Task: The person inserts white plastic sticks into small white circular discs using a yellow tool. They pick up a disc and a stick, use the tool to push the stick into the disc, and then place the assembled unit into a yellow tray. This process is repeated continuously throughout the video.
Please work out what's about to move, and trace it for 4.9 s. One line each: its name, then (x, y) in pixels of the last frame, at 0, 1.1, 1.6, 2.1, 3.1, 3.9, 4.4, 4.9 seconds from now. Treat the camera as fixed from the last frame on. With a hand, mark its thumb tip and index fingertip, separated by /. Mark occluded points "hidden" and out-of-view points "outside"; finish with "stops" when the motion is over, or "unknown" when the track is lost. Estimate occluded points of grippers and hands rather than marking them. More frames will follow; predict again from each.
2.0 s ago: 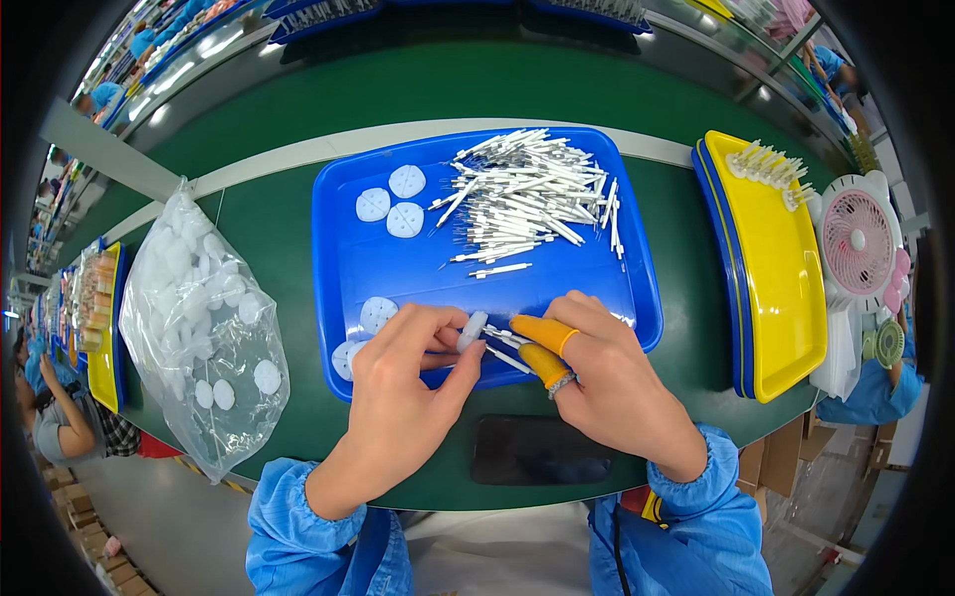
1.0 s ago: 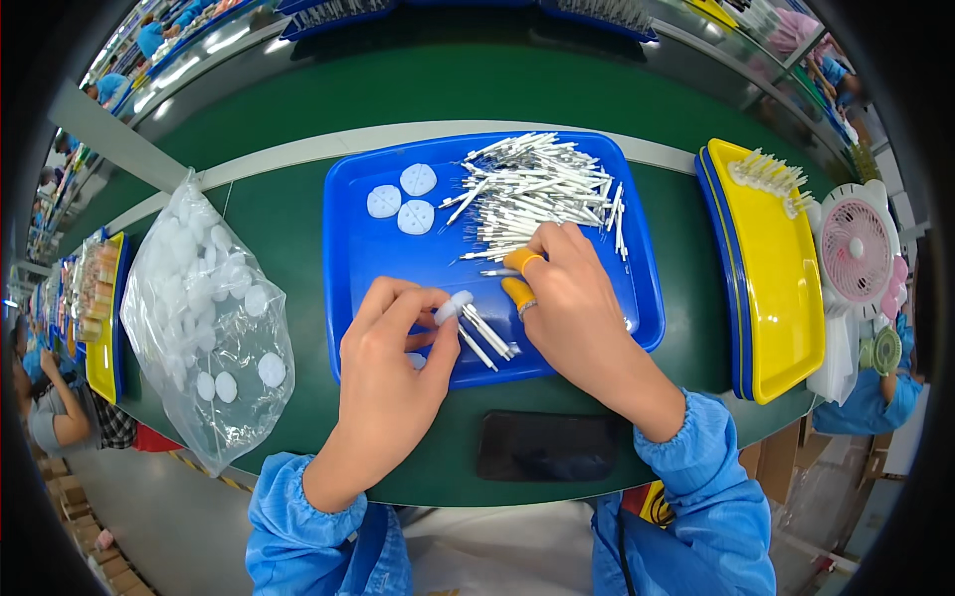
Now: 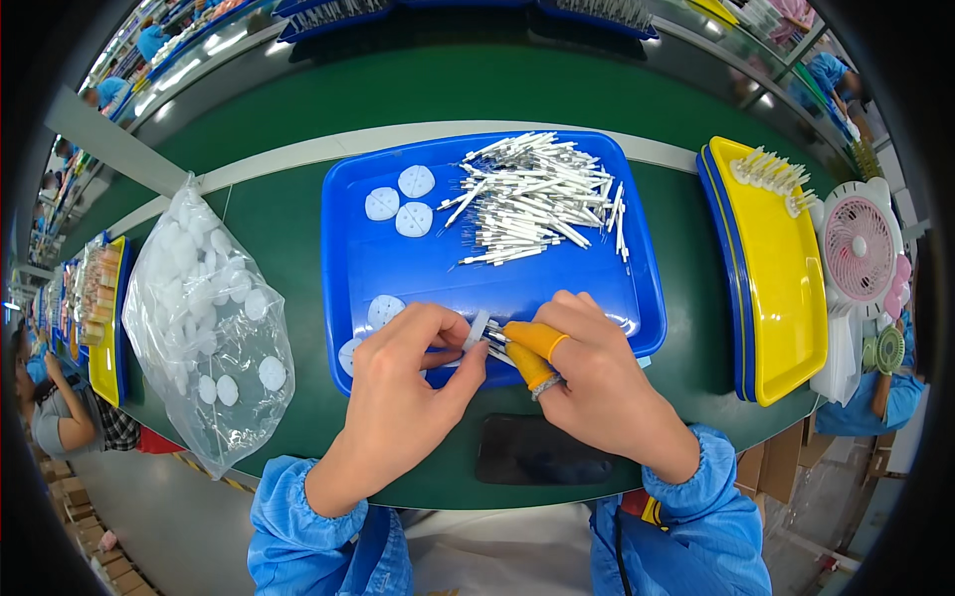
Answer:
white perforated disc: (476, 331) (480, 333) (486, 336) (493, 346) (499, 353) (498, 352) (529, 368) (787, 226)
left hand: (473, 347)/(464, 331) (484, 366)/(478, 301) (496, 369)/(480, 301) (489, 376)/(484, 306) (504, 383)/(500, 312) (504, 383)/(498, 306) (532, 405)/(516, 311) unknown
right hand: (542, 380)/(517, 343) (553, 387)/(517, 334) (550, 401)/(512, 358) (560, 394)/(520, 343) (569, 384)/(522, 342) (558, 404)/(532, 373) (548, 400)/(547, 357) (805, 227)/(803, 218)

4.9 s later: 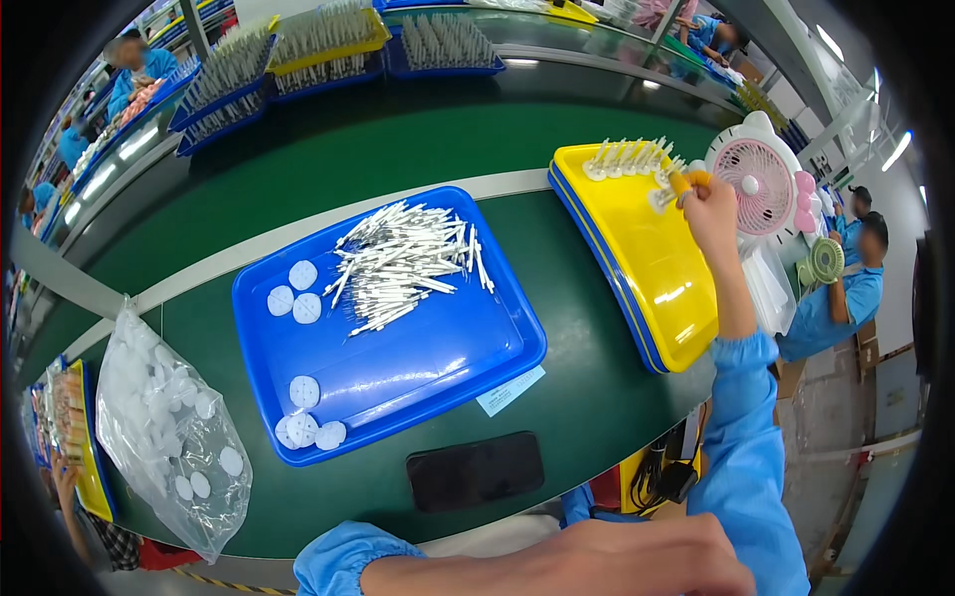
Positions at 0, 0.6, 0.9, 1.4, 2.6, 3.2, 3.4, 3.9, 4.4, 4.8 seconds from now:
white perforated disc: (661, 198) (653, 178) stops
white perforated disc: (304, 392) (304, 392) (304, 392) (304, 392) (344, 364) (310, 351) (324, 355) (367, 372) (377, 387) (343, 369)
small bunch of white sticks: (477, 256) (477, 256) (477, 256) (478, 257) (430, 342) stops
white plastic stick: hidden hidden hidden hidden (430, 382) (370, 402) (387, 378) (398, 376) (395, 393) (377, 382)
right hand: (680, 191)/(676, 184) (664, 167)/(665, 156) (516, 294)/(491, 272) (492, 284)/(485, 269) (437, 389)/(416, 369) (398, 396)/(381, 390) (422, 404)/(397, 378) (444, 407)/(406, 373) (435, 423)/(409, 396) (443, 375)/(423, 359)

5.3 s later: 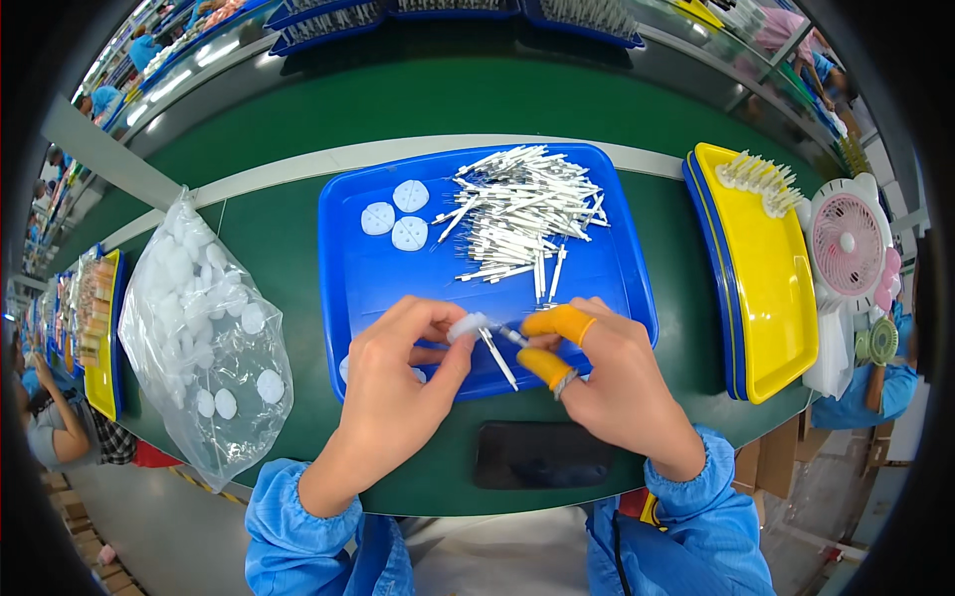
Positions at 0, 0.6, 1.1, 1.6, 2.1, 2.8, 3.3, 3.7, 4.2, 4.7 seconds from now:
white perforated disc: (467, 326) (481, 333) (482, 343) (464, 329) (479, 335) (478, 336) (473, 330) (486, 338) (487, 349) (466, 328)
white plastic stick: (498, 359) hidden hidden (490, 365) (500, 375) (509, 367) (500, 370) (510, 369) (494, 373) (479, 376)
white plastic stick: (512, 335) (498, 338) (491, 348) (497, 359) (510, 372) hidden hidden hidden hidden hidden
white plastic stick: hidden hidden hidden (551, 316) (507, 350) (504, 341) (508, 364) hidden hidden hidden
left hand: (462, 339)/(462, 322) (475, 349)/(466, 337) (479, 363)/(475, 344) (462, 341)/(459, 325) (476, 350)/(476, 333) (476, 352)/(463, 343) (471, 341)/(466, 327) (478, 353)/(472, 336) (485, 369)/(479, 351) (464, 342)/(464, 320)
right hand: (544, 366)/(528, 339) (534, 379)/(510, 340) (518, 392)/(502, 361) (581, 335)/(568, 317) (556, 388)/(517, 343) (548, 371)/(519, 337) (553, 393)/(521, 346) (544, 386)/(518, 349) (525, 397)/(507, 366) (582, 335)/(567, 316)

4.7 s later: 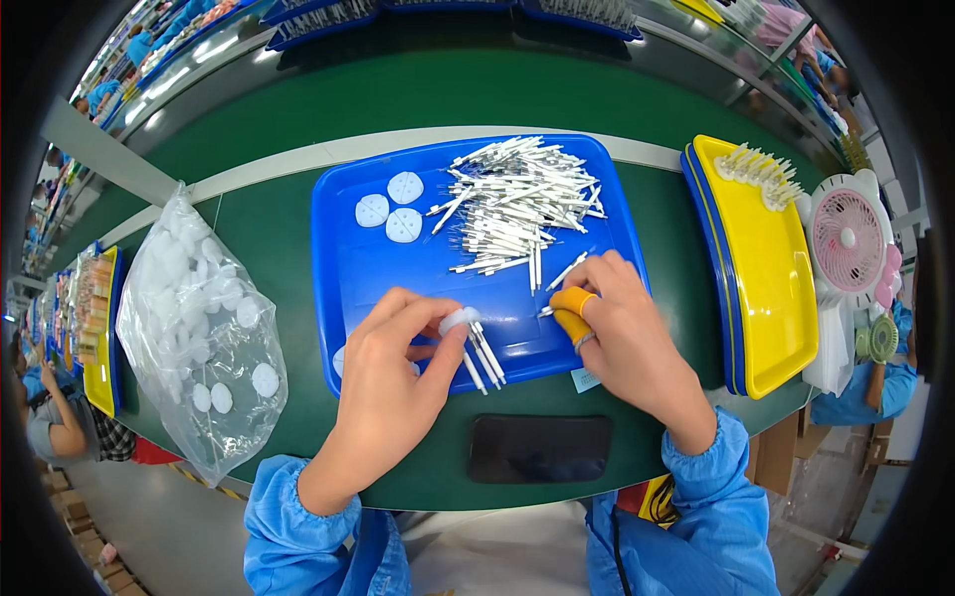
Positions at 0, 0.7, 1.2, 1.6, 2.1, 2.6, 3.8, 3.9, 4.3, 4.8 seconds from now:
white perforated disc: (458, 320) (471, 328) (475, 340) (484, 316) (485, 324) (485, 331) (501, 349) stops
white plastic stick: (473, 370) (504, 362) hidden hidden hidden hidden hidden hidden hidden hidden
white plastic stick: (549, 310) (501, 335) (488, 347) hidden hidden hidden hidden hidden hidden hidden
left hand: (458, 335)/(457, 313) (467, 344)/(462, 330) (473, 360)/(468, 341) (482, 344)/(469, 306) (483, 359)/(475, 299) (489, 363)/(476, 298) (495, 383)/(493, 313) (495, 383)/(493, 312) (493, 381)/(490, 309) (486, 381)/(485, 307)
right hand: (578, 328)/(562, 308) (547, 364)/(514, 333) (529, 390)/(509, 362) (535, 368)/(515, 322) (552, 381)/(516, 332) (559, 383)/(520, 337) (557, 384)/(515, 342) (559, 382)/(516, 340) (557, 386)/(519, 346) (557, 400)/(525, 368)

